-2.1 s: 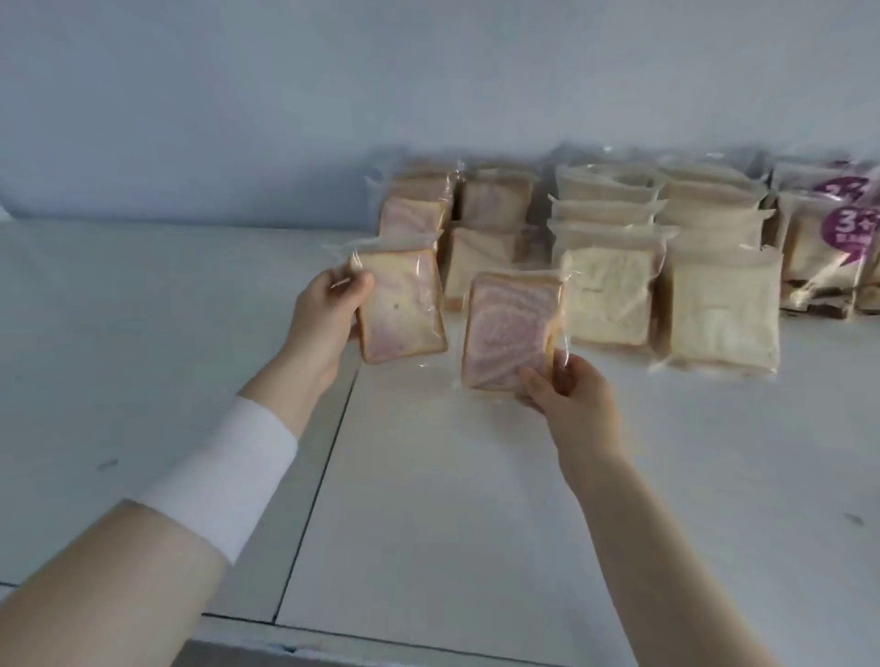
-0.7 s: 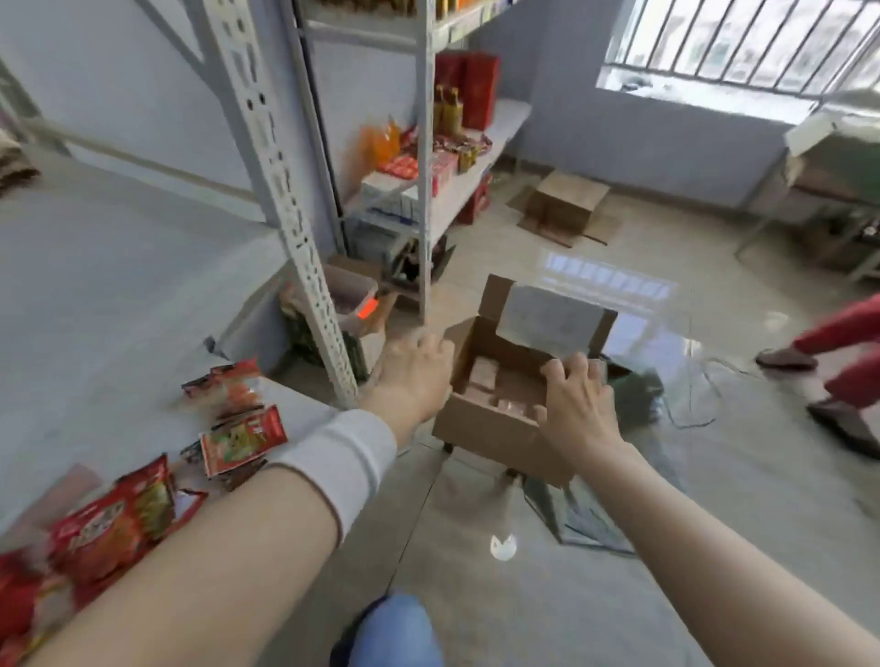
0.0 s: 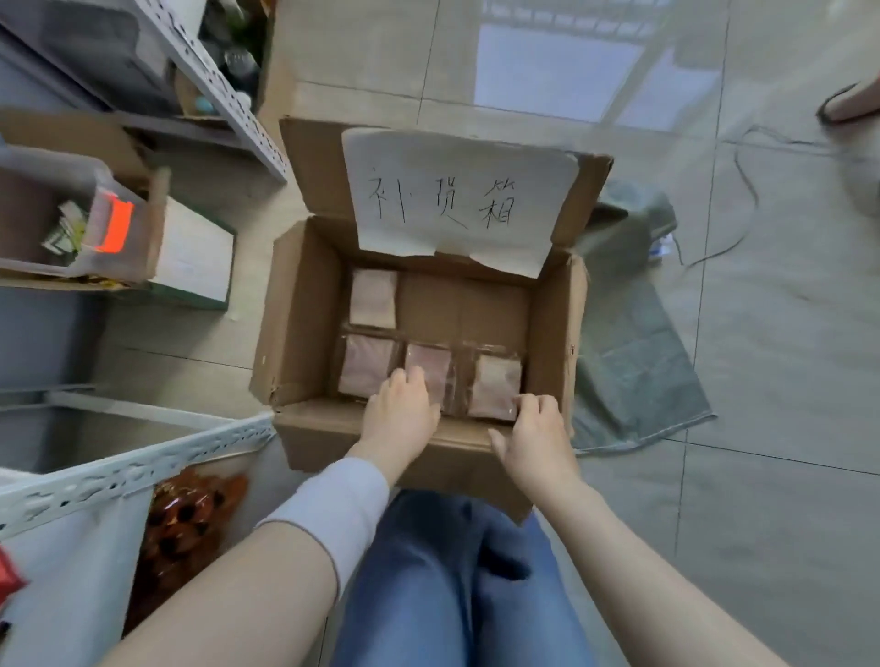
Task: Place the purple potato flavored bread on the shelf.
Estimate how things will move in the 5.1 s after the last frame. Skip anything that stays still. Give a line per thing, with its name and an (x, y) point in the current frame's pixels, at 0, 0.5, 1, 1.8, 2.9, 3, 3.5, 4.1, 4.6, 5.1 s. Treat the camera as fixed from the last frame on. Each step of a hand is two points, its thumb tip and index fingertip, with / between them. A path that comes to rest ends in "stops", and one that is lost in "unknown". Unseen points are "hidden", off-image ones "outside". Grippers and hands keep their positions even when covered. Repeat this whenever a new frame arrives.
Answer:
wrapped purple swirl bread: (428, 369) (434, 373) (429, 347) hidden hidden hidden hidden hidden hidden hidden
wrapped purple swirl bread: (495, 386) (492, 379) (491, 362) hidden hidden hidden hidden hidden hidden hidden
wrapped purple swirl bread: (373, 298) (373, 298) (373, 298) (373, 298) (373, 298) (373, 298) (373, 298) (373, 298) (373, 298) (393, 299)
wrapped purple swirl bread: (367, 366) (367, 366) (367, 366) (367, 366) (367, 366) (367, 366) (367, 366) (367, 366) (367, 366) (387, 367)
left hand: (438, 400)/(423, 381) (429, 371)/(398, 362) (419, 339)/(399, 335) unknown
right hand: (491, 429)/(517, 401) (501, 397)/(521, 395) (492, 376)/(513, 372) unknown

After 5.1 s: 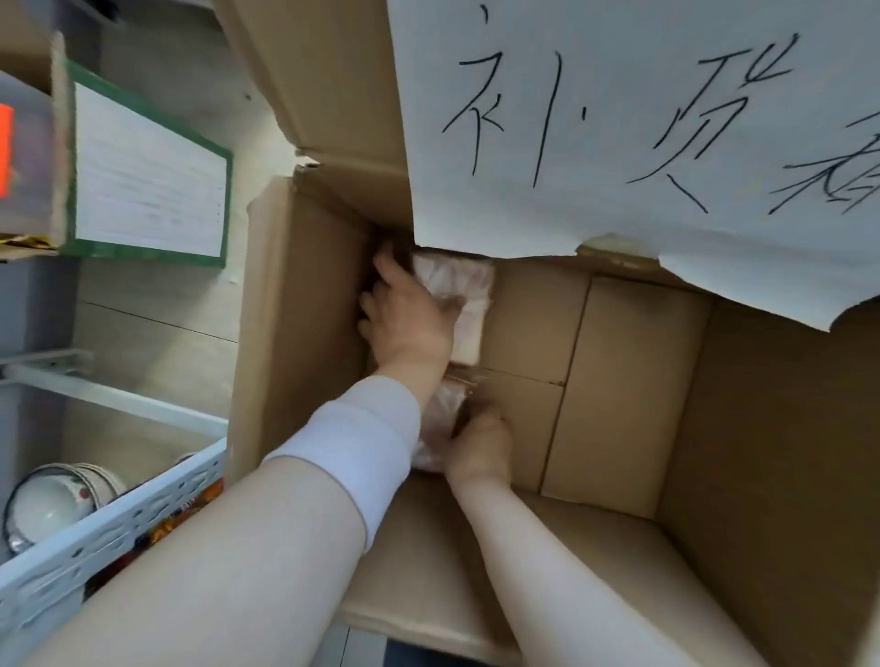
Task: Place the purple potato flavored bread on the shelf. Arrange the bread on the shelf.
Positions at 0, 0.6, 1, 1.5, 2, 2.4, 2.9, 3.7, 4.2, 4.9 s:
wrapped purple swirl bread: (455, 303) (441, 299) (422, 333) hidden hidden hidden hidden hidden hidden hidden
wrapped purple swirl bread: (440, 424) (434, 416) (540, 482) hidden hidden hidden hidden hidden hidden hidden
left hand: (456, 294)/(384, 250) (446, 283)/(404, 261) (420, 305)/(373, 293) unknown
right hand: (430, 432)/(467, 416) (422, 441)/(465, 438) (542, 511)/(592, 494) unknown

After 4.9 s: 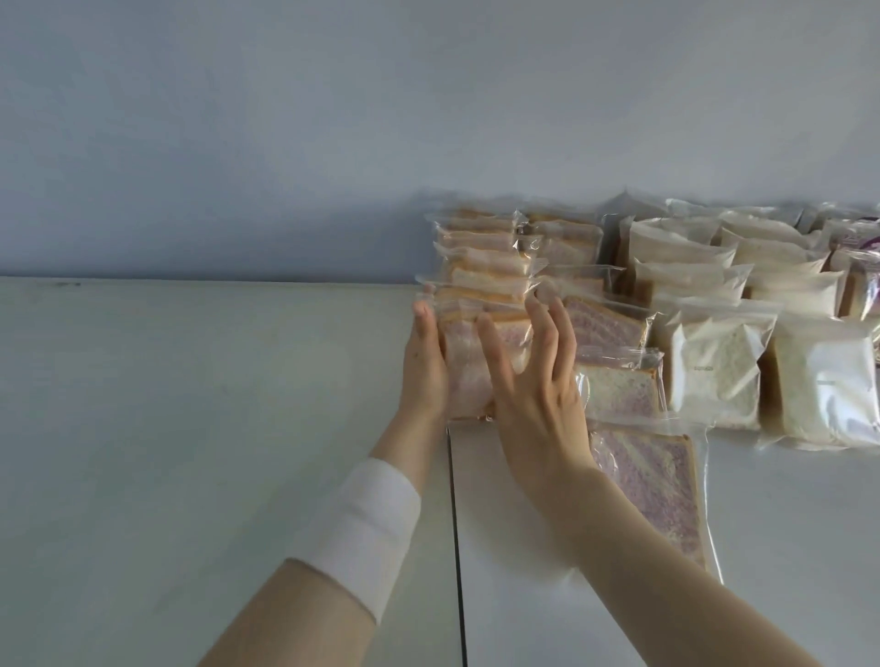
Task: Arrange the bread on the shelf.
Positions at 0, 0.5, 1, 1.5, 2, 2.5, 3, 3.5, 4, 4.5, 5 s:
wrapped purple swirl bread: (605, 330) (605, 330) (605, 330) (581, 321) (582, 285) (597, 271) (587, 260) stops
wrapped purple swirl bread: (481, 364) (479, 355) (498, 368) (498, 368) (498, 368) (498, 368) (498, 368) (484, 350) stops
wrapped purple swirl bread: (652, 495) (652, 495) (629, 496) (609, 425) (600, 376) (600, 357) (593, 350) (597, 349) (593, 349) (690, 383) (690, 383)
wrapped white bread: (715, 370) (715, 370) (715, 370) (715, 370) (715, 370) (715, 370) (715, 370) (715, 370) (715, 370) (715, 370) (709, 346)
left hand: (425, 296)/(470, 299) (405, 305)/(447, 294) (586, 357)/(598, 332) (608, 303)/(592, 282) (596, 274)/(580, 269) (643, 251)/(610, 236) (612, 266)/(556, 184) (483, 367)/(419, 307) (502, 361)/(427, 305) (726, 348)/(722, 271) (676, 346)/(694, 285)
right hand: (538, 387)/(497, 312) (514, 384)/(490, 296) (620, 550)/(663, 468) (609, 467)/(651, 397) (596, 410)/(652, 345) (593, 387)/(655, 327) (580, 378)/(639, 321) (571, 369)/(633, 326) (563, 362)/(627, 321) (726, 431)/(764, 349) (706, 392)/(733, 323)

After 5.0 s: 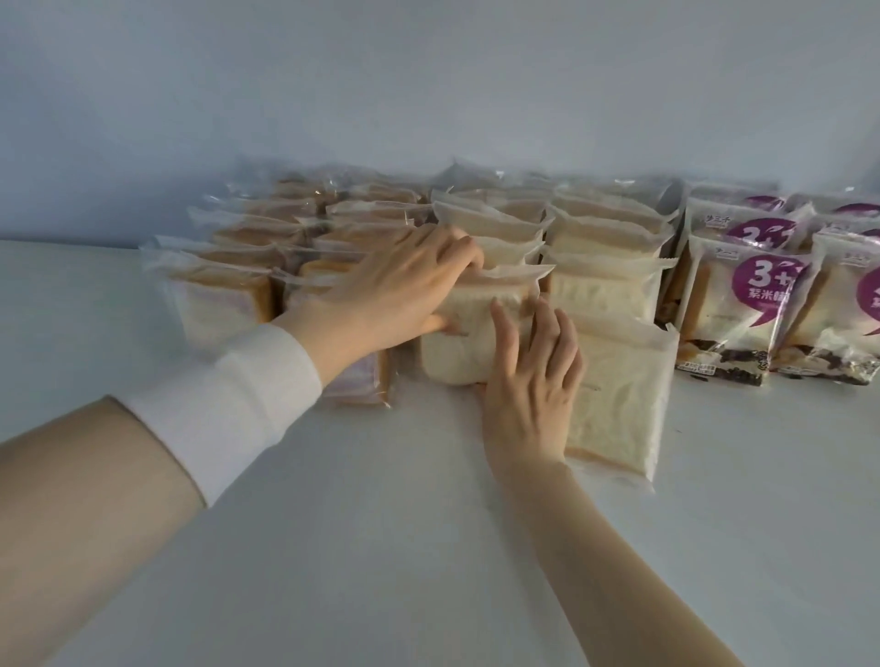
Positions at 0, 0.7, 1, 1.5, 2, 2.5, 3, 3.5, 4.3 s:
wrapped purple swirl bread: (353, 369) (353, 369) (353, 369) (353, 369) (353, 369) (332, 378) (347, 322) (353, 347) hidden
wrapped white bread: (615, 395) (615, 395) (608, 357) (607, 336) (608, 340) (608, 340) (608, 338) (606, 363) (606, 363)
3+2 purple label bread pack: (740, 311) (740, 311) (740, 311) (740, 311) (740, 311) (740, 311) (740, 311) (740, 311) (713, 292)
left hand: (449, 333)/(465, 265) (518, 355)/(562, 229) (608, 340)/(618, 244) (594, 344)/(616, 246) (388, 350)/(342, 303) (376, 404)/(299, 332) (400, 335)/(326, 288) (705, 305)/(713, 200) (760, 297)/(765, 206)
right hand: (498, 389)/(507, 311) (585, 432)/(695, 364) (594, 398)/(645, 368) (588, 368)/(646, 325) (594, 384)/(709, 333) (567, 365)/(664, 308) (569, 361)/(670, 298) (692, 380)/(779, 329) (682, 333)/(752, 281)

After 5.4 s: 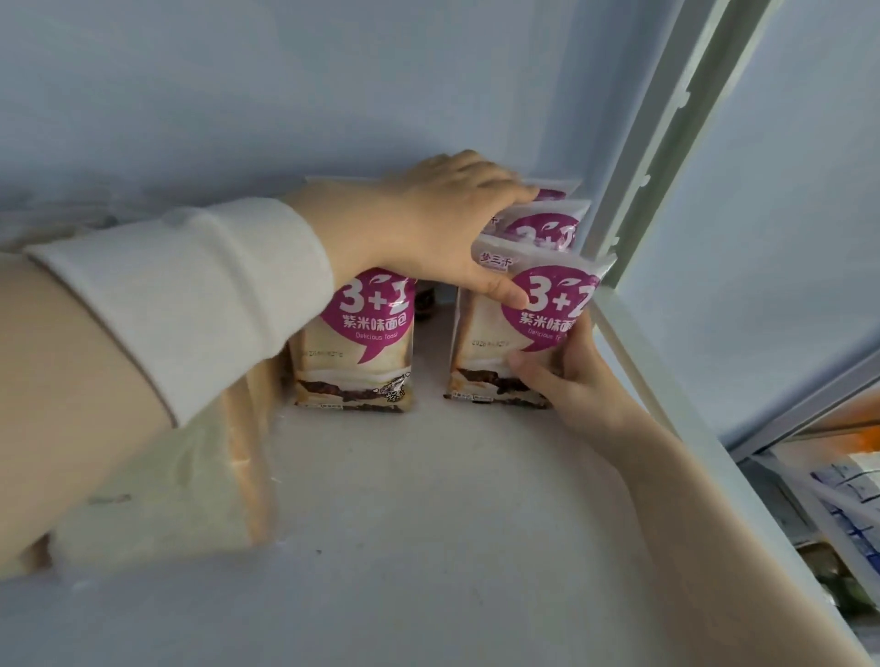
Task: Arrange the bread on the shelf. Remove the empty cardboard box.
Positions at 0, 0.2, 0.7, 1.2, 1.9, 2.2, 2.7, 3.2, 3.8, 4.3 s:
3+2 purple label bread pack: (520, 326) (511, 322) (478, 325) (478, 319) (485, 318) (485, 318) (485, 318) hidden hidden hidden
left hand: (525, 306)/(533, 186) (510, 306)/(514, 180) (440, 324)/(457, 170) (466, 313)/(476, 187) (473, 451)/(474, 287) outside unknown
right hand: (501, 359)/(529, 294) (480, 355)/(525, 277) (439, 357)/(505, 260) (449, 380)/(505, 267) (520, 524)/(615, 376) outside unknown

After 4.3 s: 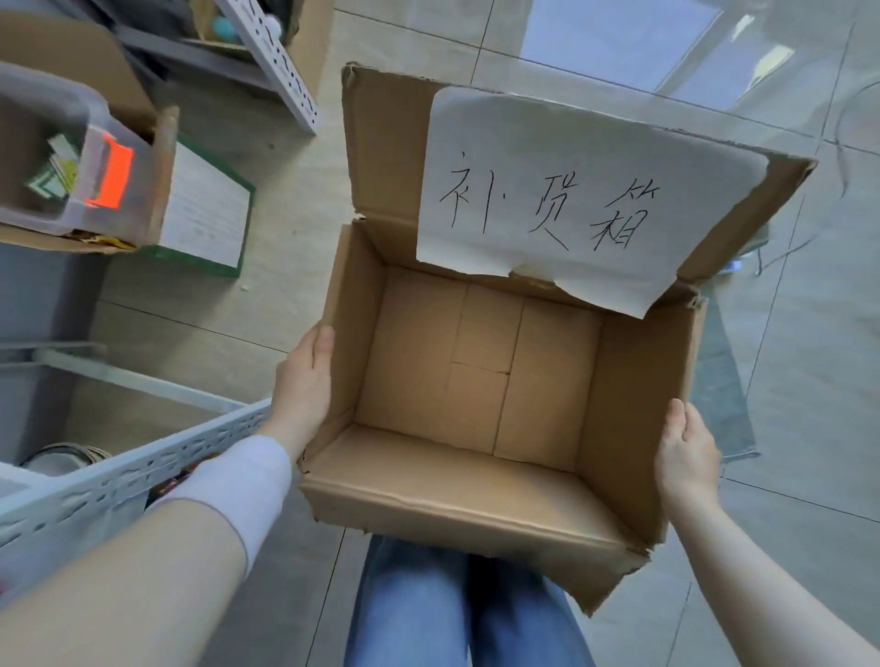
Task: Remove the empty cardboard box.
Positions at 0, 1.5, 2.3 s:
cardboard box with paper label: (495, 371) outside outside

